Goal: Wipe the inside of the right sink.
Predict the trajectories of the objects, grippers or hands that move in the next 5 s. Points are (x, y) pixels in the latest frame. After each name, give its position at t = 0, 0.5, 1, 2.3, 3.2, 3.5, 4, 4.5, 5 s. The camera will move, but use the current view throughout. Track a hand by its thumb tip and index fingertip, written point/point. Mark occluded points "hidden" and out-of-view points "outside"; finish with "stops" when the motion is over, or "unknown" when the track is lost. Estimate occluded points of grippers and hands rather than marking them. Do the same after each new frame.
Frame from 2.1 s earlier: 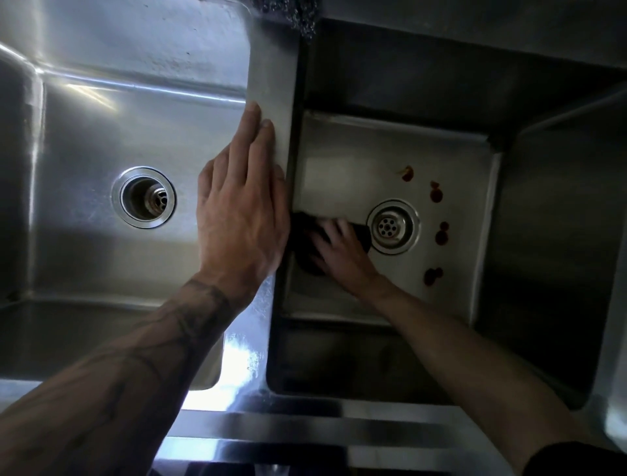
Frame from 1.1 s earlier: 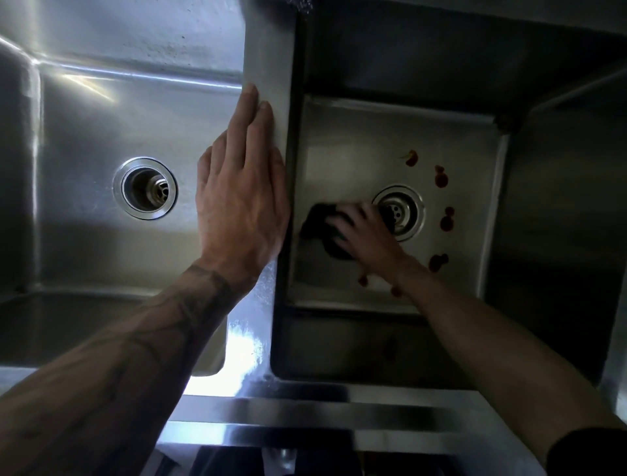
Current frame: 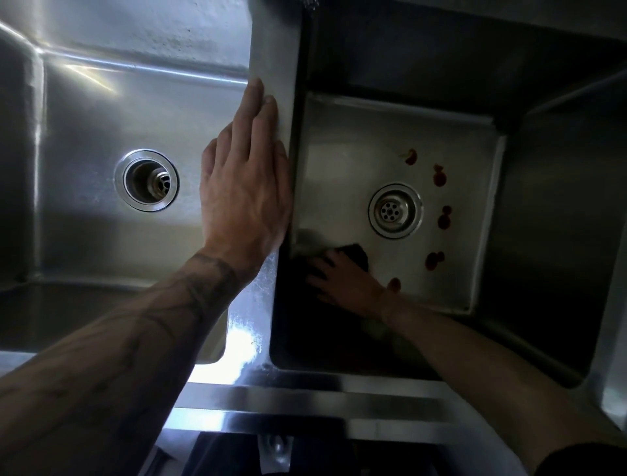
dark green cloth: (321, 270) (337, 272) (343, 249) (340, 266) (372, 265) (364, 275) (390, 254) (395, 254) (401, 270)
right hand: (315, 289)/(308, 273) (342, 285)/(333, 270) (346, 255)/(340, 238) (347, 281)/(347, 255) (379, 272)/(379, 250) (374, 289)/(374, 266) (394, 258)/(404, 239) (399, 261)/(409, 241) (413, 282)/(416, 260)

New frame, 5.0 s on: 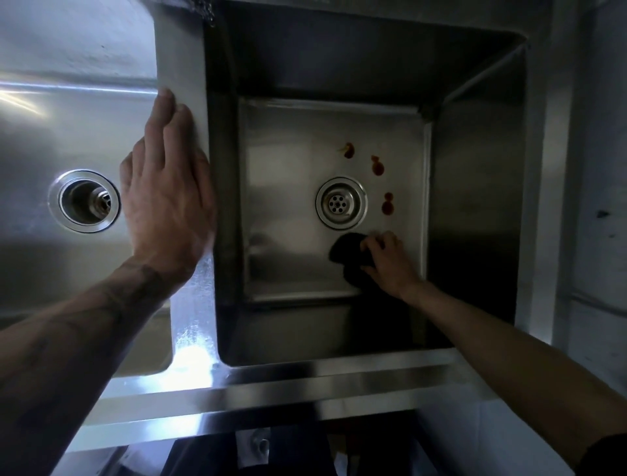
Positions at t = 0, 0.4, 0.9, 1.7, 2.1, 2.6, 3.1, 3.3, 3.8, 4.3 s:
dark green cloth: (355, 258) (372, 251) (385, 242) (392, 219) (389, 210) (357, 219) (391, 190) (369, 196) (378, 184) (394, 161)
right hand: (366, 268)/(367, 246) (380, 259)/(383, 239) (389, 250)/(401, 235) (392, 227)/(411, 216) (388, 220)/(404, 207) (364, 227)/(371, 209) (394, 198)/(411, 184) (368, 206)/(381, 189) (385, 192)/(392, 171) (394, 167)/(409, 152)

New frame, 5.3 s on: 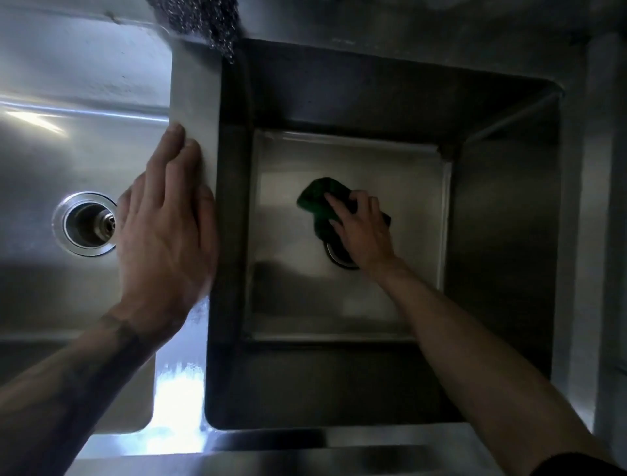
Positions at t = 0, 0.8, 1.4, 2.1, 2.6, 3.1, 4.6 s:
dark green cloth: (329, 208) (384, 191) (341, 230) (376, 180) (316, 166) (254, 171) (243, 188)
right hand: (335, 220)/(332, 194) (385, 202)/(395, 184) (349, 243)/(352, 222) (375, 200)/(394, 181) (328, 181)/(342, 160) (247, 153)/(257, 147) (230, 171)/(231, 175)

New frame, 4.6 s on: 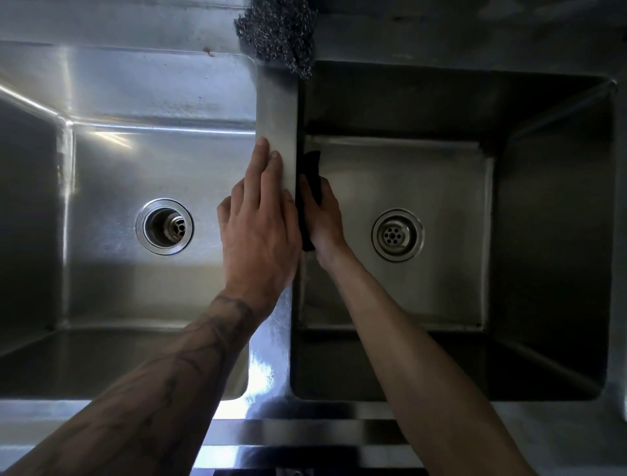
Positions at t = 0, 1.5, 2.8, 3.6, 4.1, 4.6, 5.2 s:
dark green cloth: (310, 191) (306, 254) (308, 268) (310, 273) (311, 285) (319, 347) (336, 353)
left hand: (282, 195)/(275, 161) (282, 193)/(278, 159) (283, 194)/(277, 160) (280, 193)/(278, 161) (279, 193)/(274, 157) (294, 298)/(276, 264) (297, 328)/(273, 285)
right hand: (301, 177)/(298, 180) (297, 250)/(300, 245) (296, 269)/(295, 265) (302, 285)/(301, 271) (313, 297)/(309, 282) (323, 356)/(313, 338) (325, 361)/(323, 346)

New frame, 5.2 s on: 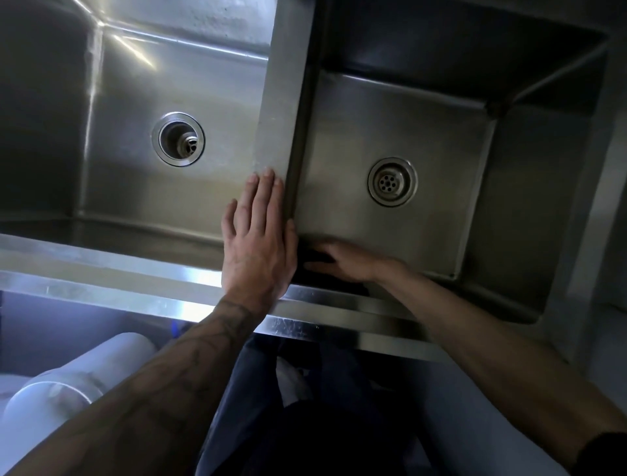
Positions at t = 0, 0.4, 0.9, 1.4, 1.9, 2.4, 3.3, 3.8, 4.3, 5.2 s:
dark green cloth: (316, 263) (323, 266) (331, 269) (341, 271) (361, 273) (381, 281) (419, 284) (326, 253) (399, 279) (347, 273)
right hand: (305, 264)/(307, 260) (321, 268)/(324, 260) (333, 274)/(337, 273) (350, 271)/(345, 261) (374, 275)/(372, 270) (396, 289)/(392, 282) (427, 287)/(423, 282) (330, 264)/(335, 259) (406, 281)/(407, 279) (355, 274)/(353, 272)

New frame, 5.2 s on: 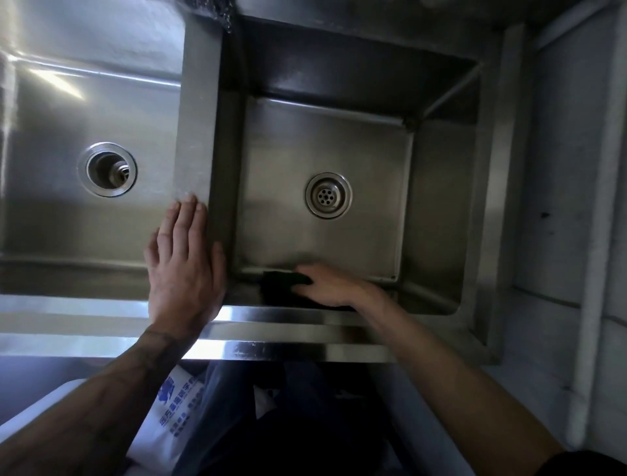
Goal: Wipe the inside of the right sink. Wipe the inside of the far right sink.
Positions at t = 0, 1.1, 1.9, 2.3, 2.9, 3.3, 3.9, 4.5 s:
dark green cloth: (287, 287) (398, 239) (432, 249) (426, 236) (439, 217) (446, 201) (429, 197) (451, 156)
left hand: (213, 244)/(192, 205) (405, 238)/(391, 233) (445, 235)/(428, 242) (436, 230)/(417, 233) (442, 209)/(438, 215) (450, 202)/(443, 206) (434, 187)/(420, 193) (453, 158)/(445, 162)
right hand: (294, 287)/(294, 285) (445, 251)/(457, 229) (499, 230)/(513, 223) (500, 231)/(512, 224) (497, 228)/(515, 223) stops

